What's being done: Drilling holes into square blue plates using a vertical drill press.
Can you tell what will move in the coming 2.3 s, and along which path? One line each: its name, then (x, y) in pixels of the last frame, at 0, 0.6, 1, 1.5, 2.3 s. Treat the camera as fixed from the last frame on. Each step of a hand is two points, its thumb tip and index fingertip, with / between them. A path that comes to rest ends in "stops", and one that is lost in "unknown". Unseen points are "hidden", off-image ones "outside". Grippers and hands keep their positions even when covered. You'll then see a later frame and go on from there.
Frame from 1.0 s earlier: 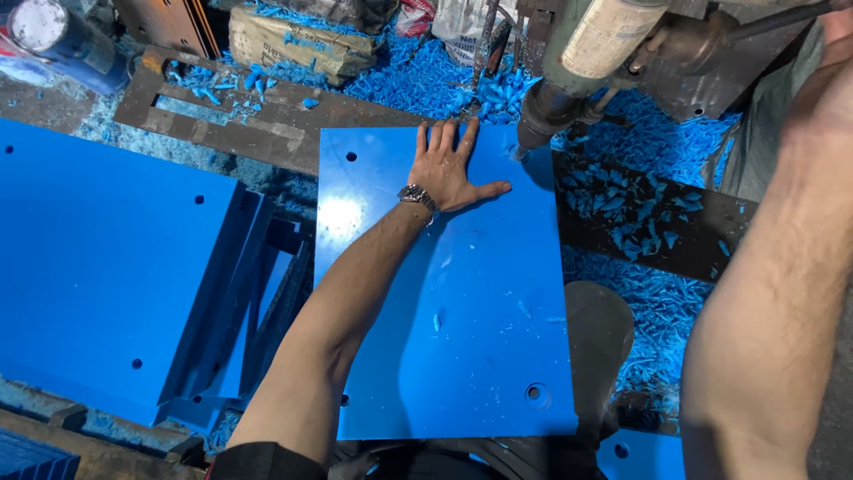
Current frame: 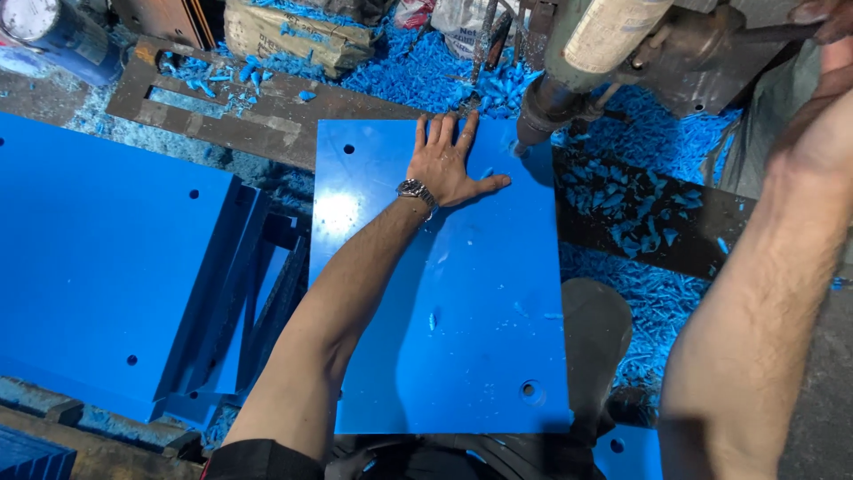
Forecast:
square blue plate with corner holes: (439, 272) (432, 273) (430, 274) (429, 273) (378, 214)
drill press feed lever with black knob: hidden (775, 39) (767, 57) (760, 61) (756, 64)

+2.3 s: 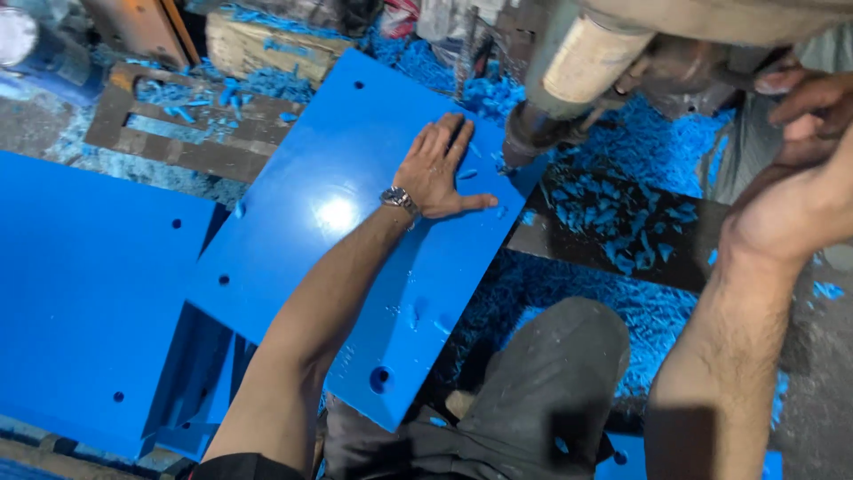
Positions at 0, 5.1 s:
square blue plate with corner holes: (371, 233) (387, 261)

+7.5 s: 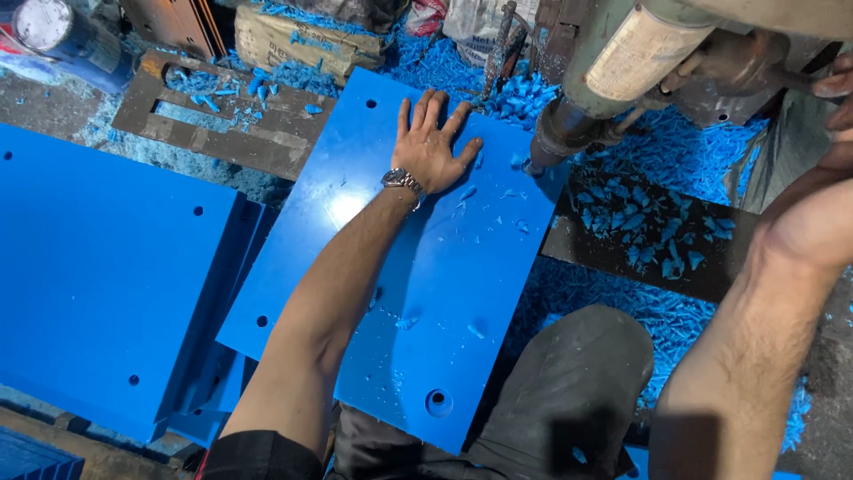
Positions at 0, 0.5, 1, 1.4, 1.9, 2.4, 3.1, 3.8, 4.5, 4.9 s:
square blue plate with corner holes: (399, 255) (399, 255) (397, 254) (396, 252) (395, 254) (396, 256) (399, 262) (397, 272) (400, 271) (404, 274)
drill press feed lever with black knob: (806, 83) (803, 88) (795, 94) (793, 106) (787, 115) (782, 122) (760, 132) (738, 142) stops
left hand: (478, 142)/(464, 100) (478, 142)/(464, 100) (478, 144)/(464, 101) (479, 142)/(466, 101) (478, 143)/(464, 102) (478, 144)/(465, 103) (478, 149)/(465, 108) (487, 168)/(480, 124) (444, 230)/(435, 198) (265, 363)/(226, 348)
right hand: outside/(814, 145) outside/(812, 177) outside/(808, 175) outside/(806, 179) outside/(801, 198) (847, 205)/(788, 205) outside (615, 245)/(616, 241) (543, 203)/(554, 206) (645, 211)/(669, 196)

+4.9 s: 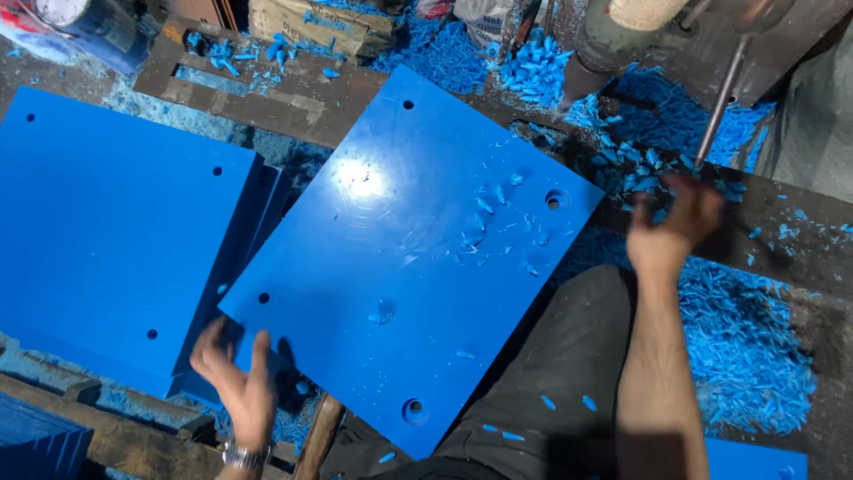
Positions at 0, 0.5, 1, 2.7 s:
square blue plate with corner holes: (411, 253) (408, 257) (452, 254) (461, 270)
drill press feed lever with black knob: (721, 103) (721, 103) (721, 103) (790, 116)
left hand: (276, 333)/(238, 319) (263, 299)/(262, 286) (307, 251)/(300, 243) (543, 180)/(504, 114)
right hand: (641, 194)/(664, 179) (571, 269)/(607, 254) (601, 348)/(623, 305) (803, 223)/(831, 181)

